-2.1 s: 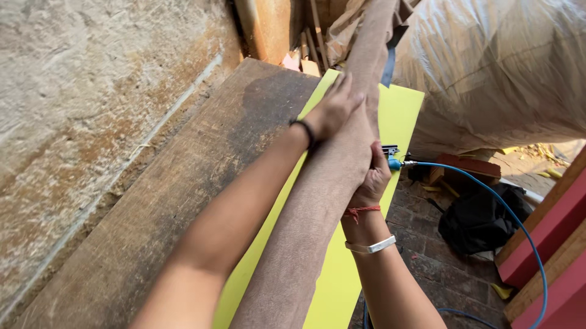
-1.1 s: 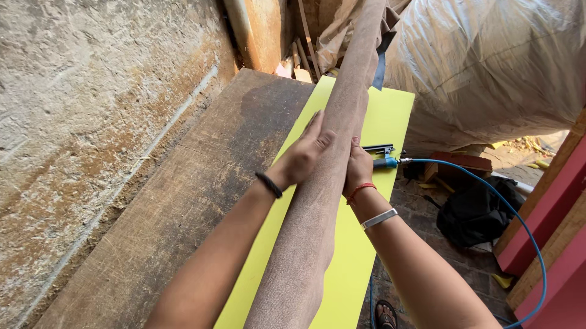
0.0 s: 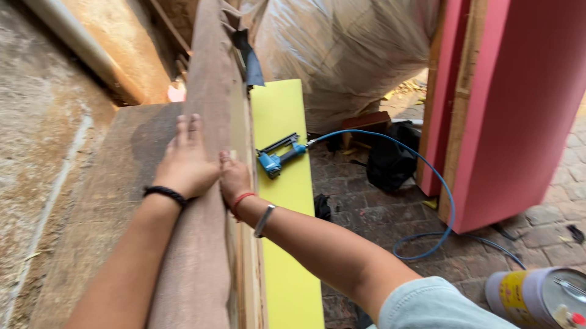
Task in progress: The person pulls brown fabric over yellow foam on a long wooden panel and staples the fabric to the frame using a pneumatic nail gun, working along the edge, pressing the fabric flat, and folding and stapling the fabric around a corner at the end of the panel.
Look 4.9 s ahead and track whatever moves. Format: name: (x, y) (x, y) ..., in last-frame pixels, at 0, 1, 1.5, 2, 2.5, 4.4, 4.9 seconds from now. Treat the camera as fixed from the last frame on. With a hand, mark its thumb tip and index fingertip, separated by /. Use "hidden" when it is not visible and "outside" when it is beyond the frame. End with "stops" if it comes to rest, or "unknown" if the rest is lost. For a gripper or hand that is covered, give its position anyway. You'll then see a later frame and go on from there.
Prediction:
long wooden panel covered in brown fabric: (212, 206) (174, 245) (152, 252) (146, 245) (143, 233) hidden hidden
blue pneumatic staple gun with hose: (279, 156) (257, 168) (212, 166) (189, 147) (183, 166) (245, 181) (245, 181)
left hand: (222, 155)/(191, 116) (151, 223)/(120, 154) (136, 223)/(101, 152) (130, 207)/(103, 138) (108, 189)/(101, 128) unknown
right hand: (221, 145)/(214, 168) (261, 193)/(244, 165) (209, 182)/(207, 175) (181, 163)/(182, 162) (181, 188)/(179, 183) (452, 173)/(464, 161) outside

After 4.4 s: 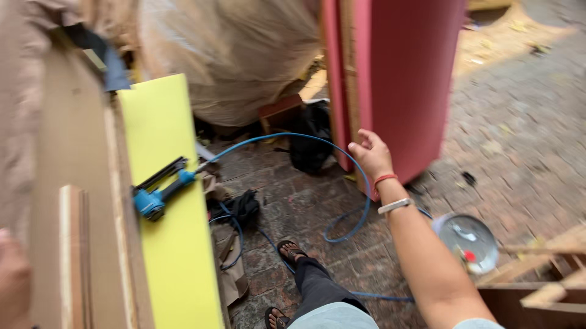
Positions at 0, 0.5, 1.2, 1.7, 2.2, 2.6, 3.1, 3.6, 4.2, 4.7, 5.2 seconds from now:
long wooden panel covered in brown fabric: hidden hidden outside outside outside (47, 313) outside outside outside outside outside
blue pneumatic staple gun with hose: (163, 190) (163, 190) (163, 190) (163, 190) (163, 190) (163, 190) (163, 190) (163, 190) (163, 190) (163, 190) (133, 223)
right hand: (353, 144)/(363, 130) (579, 199)/(570, 197) (256, 211)/(252, 211) outside (94, 230)/(65, 233) (104, 238)/(63, 236) (80, 254)/(64, 273) (65, 269)/(45, 295) outside (84, 249)/(90, 235) (133, 243)/(127, 220)

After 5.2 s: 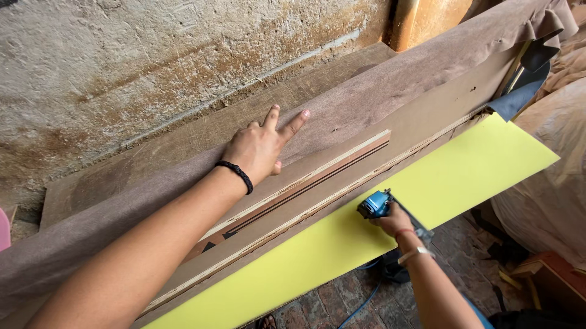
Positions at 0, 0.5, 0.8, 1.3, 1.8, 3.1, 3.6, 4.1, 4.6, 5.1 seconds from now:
long wooden panel covered in brown fabric: (279, 174) (272, 175) (272, 170) (269, 167) (282, 163) (358, 196) (366, 197) (348, 153) (362, 242) (357, 223)
blue pneumatic staple gun with hose: (389, 210) (354, 172) (341, 174) (308, 187) (355, 168) hidden hidden hidden hidden hidden
left hand: (277, 167)/(304, 109) (280, 163)/(311, 107) (278, 162)/(310, 105) (268, 144)/(311, 99) (283, 159)/(292, 97) (311, 195)/(325, 199) (346, 176)/(367, 170) (353, 186)/(378, 192) (321, 213)/(324, 215) (396, 215)/(418, 177)
right hand: (370, 213)/(385, 198) (346, 170)/(350, 163) (334, 172)/(337, 169) (301, 189)/(307, 182) (351, 184)/(361, 181) (400, 116)/(412, 118) (418, 116)/(419, 118) (400, 124)/(399, 119) (429, 158)/(425, 144) (435, 175)/(432, 150)

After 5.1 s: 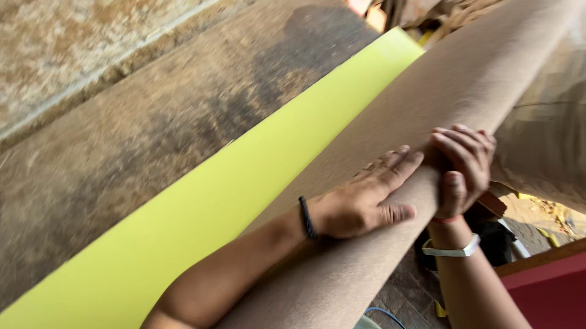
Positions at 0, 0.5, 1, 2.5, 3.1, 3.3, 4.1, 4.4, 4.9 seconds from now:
long wooden panel covered in brown fabric: (362, 224) (351, 185) (321, 169) (252, 224) (171, 269) (162, 273) (236, 274) (250, 246) (226, 257)
blue pneumatic staple gun with hose: hidden (361, 201) (361, 201) (354, 195) (331, 251) stops
left hand: (405, 210)/(408, 157) (400, 187)/(420, 113) (387, 130)/(437, 70) (238, 216)/(195, 172) (190, 209)/(156, 155) (137, 267)/(103, 204) outside/(190, 289) (268, 228)/(268, 169) (230, 248)/(262, 205)
right hand: (454, 171)/(433, 134) (431, 137)/(444, 94) (364, 182)/(384, 166) (320, 202)/(339, 178) (231, 238)/(222, 216) (210, 246)/(208, 227) (328, 248)/(312, 213) (320, 246)/(303, 214) (296, 232)/(271, 226)

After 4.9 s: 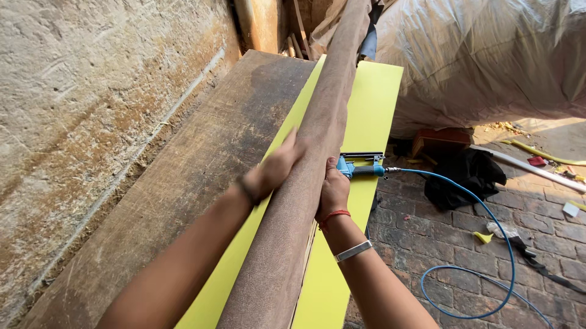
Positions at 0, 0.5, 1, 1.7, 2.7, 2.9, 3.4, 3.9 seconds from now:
long wooden panel covered in brown fabric: (300, 187) (300, 185) (286, 195) (301, 171) (286, 169) stops
blue pneumatic staple gun with hose: (359, 165) (359, 165) (359, 165) (359, 165) (319, 148) (321, 151) (313, 176) (318, 179)
left hand: (309, 138)/(309, 125) (321, 150)/(299, 121) (304, 151)/(283, 115) (275, 175)/(280, 116) (267, 179)/(275, 116) (267, 180)/(276, 117) (253, 161)/(274, 118) (264, 179)/(267, 124)
right hand: (334, 156)/(316, 166) (332, 160)/(312, 168) (308, 154)/(297, 175) (296, 169)/(291, 178) (311, 159)/(308, 151) (312, 163)/(309, 155) (307, 191)/(303, 182) (318, 187)/(321, 186)

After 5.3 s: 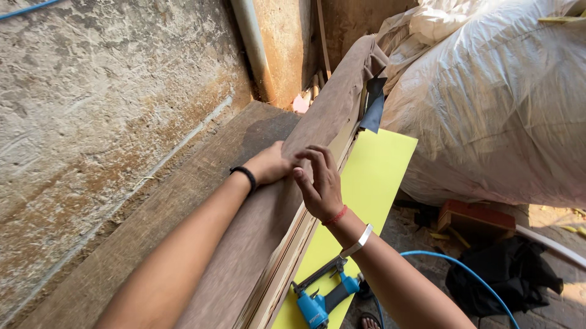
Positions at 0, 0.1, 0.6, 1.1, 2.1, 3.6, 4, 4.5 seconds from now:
long wooden panel covered in brown fabric: (266, 228) (269, 225) (268, 211) (243, 238) outside outside outside outside
left hand: (301, 170)/(293, 145) (295, 174)/(294, 154) (281, 192)/(253, 164) (265, 196)/(229, 197) outside outside outside outside
right hand: (292, 169)/(293, 155) (289, 150)/(284, 141) (326, 69)/(329, 73) (294, 105)/(294, 110) (238, 229)/(243, 211) outside outside outside

